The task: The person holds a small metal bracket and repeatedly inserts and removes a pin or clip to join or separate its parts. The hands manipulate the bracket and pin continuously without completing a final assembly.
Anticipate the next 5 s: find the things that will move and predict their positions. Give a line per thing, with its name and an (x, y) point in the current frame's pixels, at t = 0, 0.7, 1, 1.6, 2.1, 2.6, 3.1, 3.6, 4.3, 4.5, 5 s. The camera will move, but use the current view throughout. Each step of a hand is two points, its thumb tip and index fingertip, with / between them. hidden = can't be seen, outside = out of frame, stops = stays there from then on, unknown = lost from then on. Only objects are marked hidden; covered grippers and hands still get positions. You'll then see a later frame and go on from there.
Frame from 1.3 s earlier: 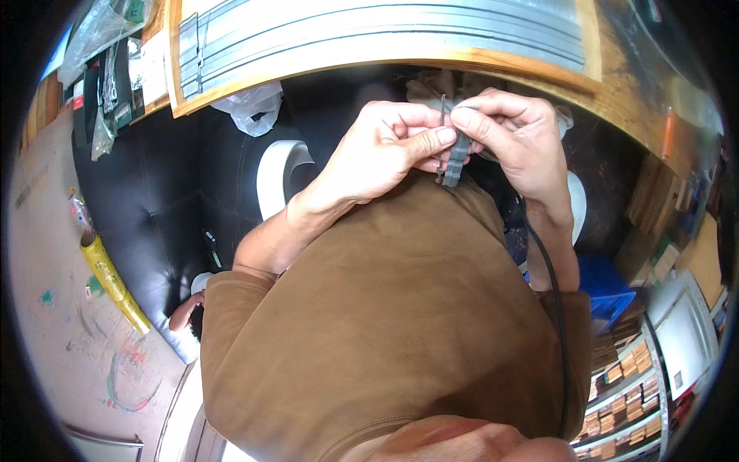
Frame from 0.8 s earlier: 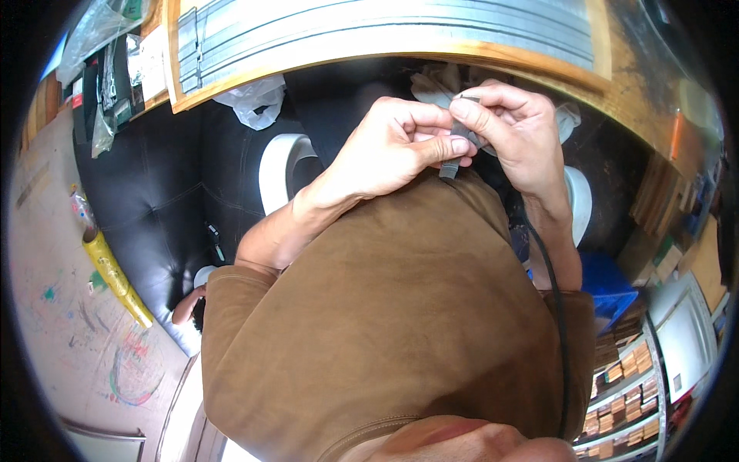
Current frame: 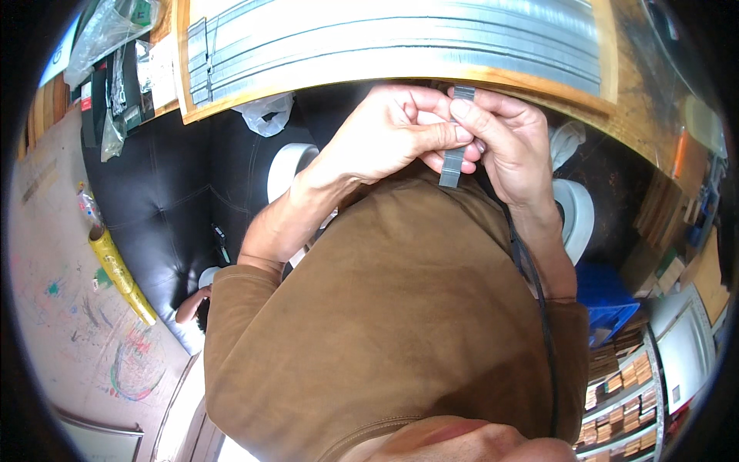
gray segmented metal strip: (457, 136) (454, 161) (453, 160) (454, 162) (455, 163) (471, 161) (556, 159) (460, 162) (461, 138) stops
left hand: (467, 131)/(478, 130) (464, 162)/(477, 153) (462, 160)/(475, 159) (463, 161)/(474, 159) (465, 164)/(475, 159) (461, 153)/(468, 146) (471, 154)/(481, 144) (471, 162)/(477, 161) (472, 128)/(480, 127) (471, 125)/(480, 123) (473, 132)/(479, 128)
right hand: (463, 106)/(450, 99) (456, 134)/(446, 115) (456, 133)/(452, 111) (462, 129)/(457, 110) (460, 132)/(452, 128) (482, 131)/(474, 127) (590, 136)/(581, 127) (466, 130)/(457, 124) (466, 105)/(453, 103) (465, 99)/(451, 100) (463, 97)/(451, 96)

